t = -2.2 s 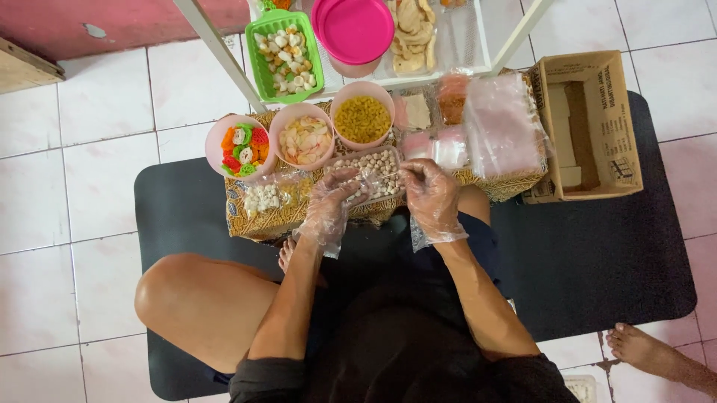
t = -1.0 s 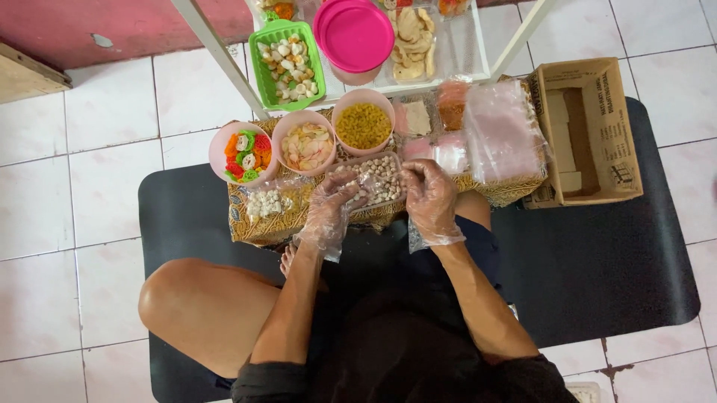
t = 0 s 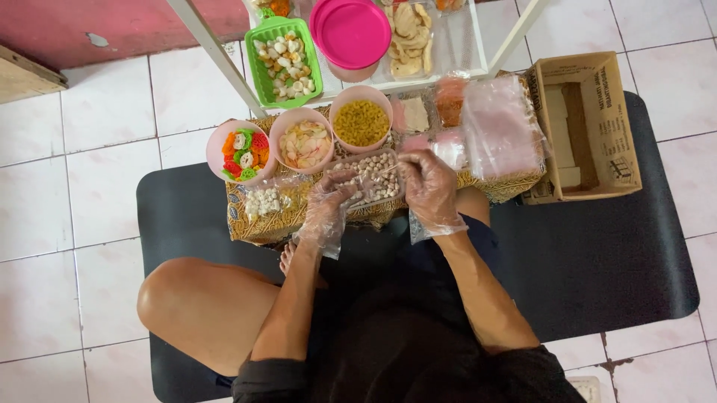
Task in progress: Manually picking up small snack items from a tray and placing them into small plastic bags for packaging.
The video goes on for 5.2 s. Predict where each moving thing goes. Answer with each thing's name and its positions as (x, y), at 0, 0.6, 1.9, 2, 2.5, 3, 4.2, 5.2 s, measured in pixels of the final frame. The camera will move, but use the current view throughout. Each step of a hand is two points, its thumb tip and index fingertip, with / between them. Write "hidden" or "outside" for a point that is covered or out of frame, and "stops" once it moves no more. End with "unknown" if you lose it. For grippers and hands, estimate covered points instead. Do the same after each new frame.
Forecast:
small clear plastic spoon: (391, 169) (398, 176) (409, 173) (408, 172) (398, 173) (398, 172) (407, 172) (404, 177)
left hand: (358, 186)/(352, 173) (349, 182)/(341, 167) (365, 202)/(351, 168) (368, 200)/(350, 169) (373, 204)/(359, 176) (373, 202)/(356, 173) (362, 190)/(353, 171) (356, 185)/(343, 166)
right hand: (402, 160)/(398, 159) (400, 177)/(401, 174) (424, 165)/(424, 161) (422, 165)/(421, 162) (401, 168)/(401, 166) (405, 167)/(404, 168) (421, 164)/(419, 161) (412, 179)/(412, 175)

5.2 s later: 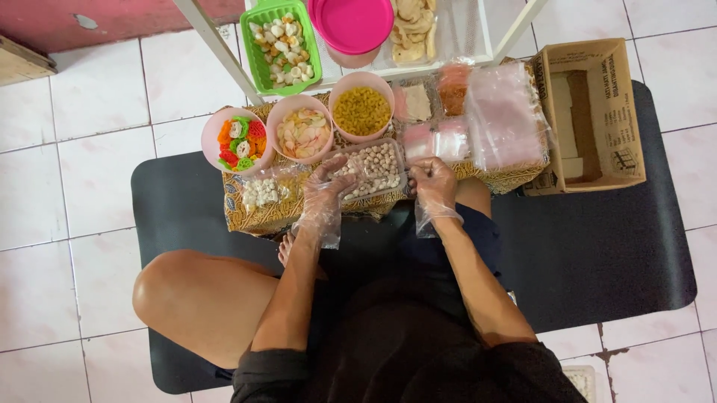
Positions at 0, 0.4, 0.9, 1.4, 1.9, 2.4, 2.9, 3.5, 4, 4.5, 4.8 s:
small clear bag of white round snacks: (344, 178) (347, 177) (350, 177) (349, 177) (349, 176) (348, 177) (347, 177) (347, 176) (355, 175) (367, 181) (376, 188)
small clear plastic spoon: (404, 169) (407, 163) (406, 161) (390, 162) (391, 164) (397, 163) (395, 165) (394, 166) (401, 167) hidden hidden
left hand: (355, 176)/(342, 157) (366, 184)/(349, 160) (370, 189)/(355, 164) (367, 185)/(353, 161) (364, 184)/(351, 160) (366, 183)/(353, 162) (363, 178)/(350, 161) (358, 180)/(349, 160) (343, 165)/(345, 157) (358, 168)/(363, 158) (388, 184)/(381, 165)
right hand: (412, 171)/(412, 167) (422, 154)/(422, 151) (412, 159)/(413, 155) (397, 160)/(397, 159) (401, 158)/(398, 159) (406, 158)/(403, 157) (406, 159)/(402, 161) (405, 161)/(403, 160) (401, 176)/(402, 176) (384, 176)/(386, 176) (390, 180)/(391, 185)

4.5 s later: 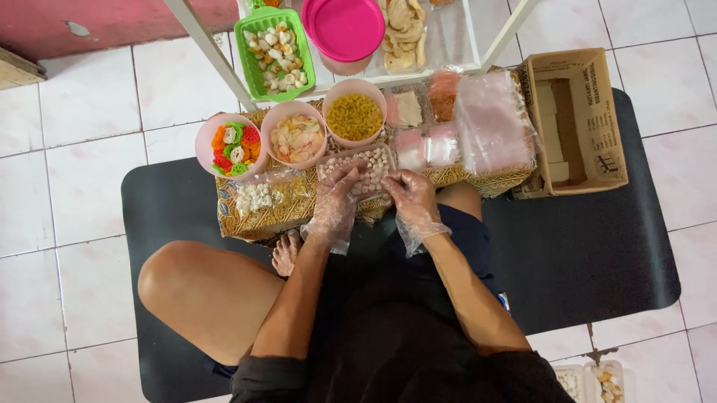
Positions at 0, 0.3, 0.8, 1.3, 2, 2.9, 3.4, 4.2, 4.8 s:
small clear bag of white round snacks: (365, 184) (374, 191) (376, 198) (378, 200) (384, 201) stops
left hand: (356, 171)/(361, 161) (385, 185)/(378, 168) (385, 191)/(384, 184) (387, 191)/(385, 178) (385, 185)/(379, 170) stops
right hand: (381, 179)/(384, 179) (387, 182)/(389, 187) (390, 190)/(387, 181) (397, 185)/(395, 174) (381, 199)/(385, 184) (383, 201)/(386, 188) (388, 198)/(387, 187) stops

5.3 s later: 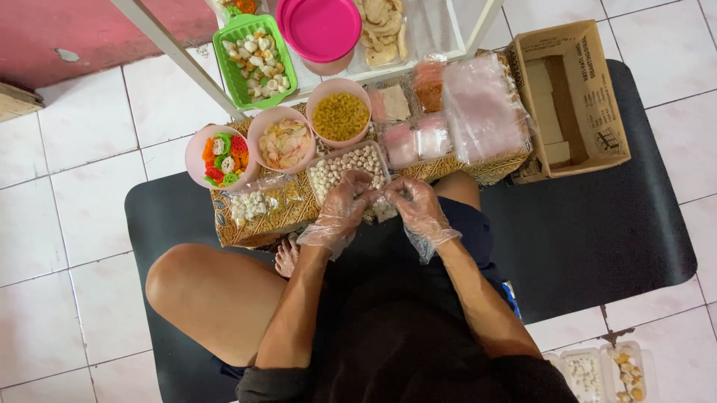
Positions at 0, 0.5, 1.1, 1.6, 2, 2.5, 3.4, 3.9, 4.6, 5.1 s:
small clear bag of white round snacks: (381, 207) (379, 214) (382, 211) (378, 213) (374, 218) (365, 222) (362, 221) (360, 220) (333, 211) (296, 195)
left hand: (378, 193)/(370, 181) (377, 197)/(372, 181) (379, 197)/(372, 184) (372, 201)/(371, 188) (373, 203)/(367, 189) (362, 207)/(361, 190) (361, 201)/(351, 185) (357, 205)/(352, 191) (337, 191)/(326, 181) (304, 185)/(301, 181)
right hand: (385, 194)/(385, 193) (384, 189)/(380, 201) (388, 190)/(384, 197) (379, 202)/(382, 199) (379, 198)/(379, 205) (373, 209)/(373, 210) (374, 203)/(373, 211) (360, 218)/(362, 206) (358, 224)/(364, 207) (357, 227)/(363, 214)

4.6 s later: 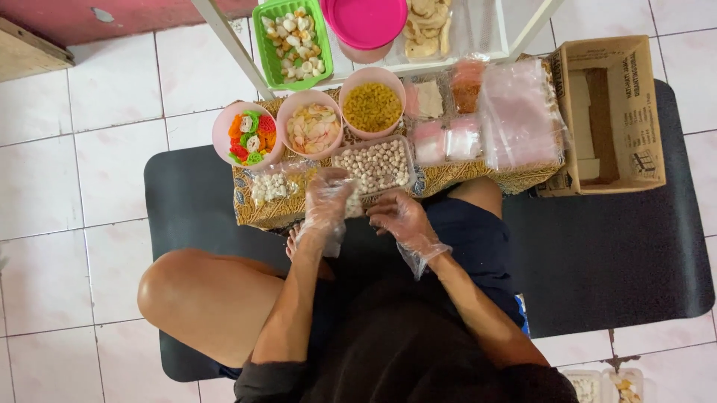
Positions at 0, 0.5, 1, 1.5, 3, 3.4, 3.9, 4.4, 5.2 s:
small clear bag of white round snacks: (351, 203) (313, 183) (314, 179) (319, 181) stops
small empty clear plastic bag: hidden hidden hidden hidden (456, 136) (456, 136) (453, 140) (457, 149) (461, 161)
left hand: (354, 182)/(344, 170) (321, 172)/(318, 168) (303, 183)/(308, 177) (333, 191)/(321, 171) (354, 194)/(336, 177) (357, 189)/(333, 170) (365, 186)/(339, 168) (404, 195)/(395, 176) (458, 161)/(454, 135)
right hand: (371, 217)/(378, 201) (369, 220)/(376, 207) (370, 218)/(377, 209) (370, 219)/(375, 209) (446, 149)/(453, 142) (446, 141)/(448, 139) (444, 145)/(444, 146) (466, 157)/(464, 156) (461, 178)/(463, 170)

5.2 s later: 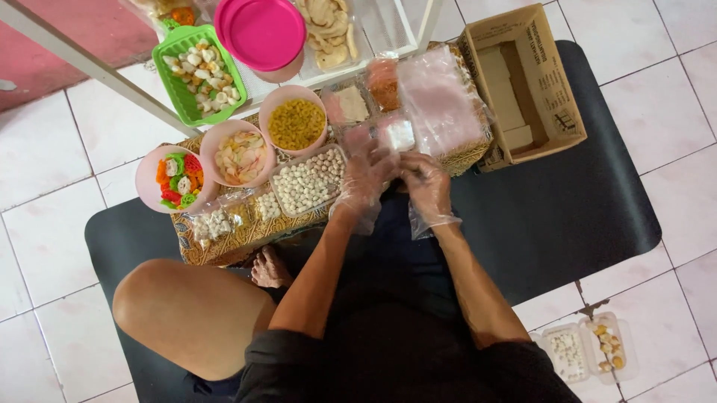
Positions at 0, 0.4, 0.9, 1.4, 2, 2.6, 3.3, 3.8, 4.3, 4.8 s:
small empty clear plastic bag: (390, 157) (362, 177) (317, 204) (309, 206) (315, 206) (319, 206) (330, 217) stops
left hand: (390, 157)/(382, 132) (350, 169)/(333, 159) (315, 208)/(287, 190) (323, 214)/(296, 196) (320, 215)/(306, 201) (331, 217)/(313, 200) (328, 216)/(327, 211) (331, 218)/(325, 213) (334, 221)/(327, 217) (327, 216)/(325, 218)
right hand: (396, 172)/(395, 165) (374, 185)/(383, 169) (331, 206)/(335, 194) (319, 217)/(328, 206) (321, 218)/(331, 201) (333, 218)/(335, 207) (334, 220)/(337, 214) (333, 220)/(336, 214) (337, 221)/(338, 215) (338, 223)/(335, 221)

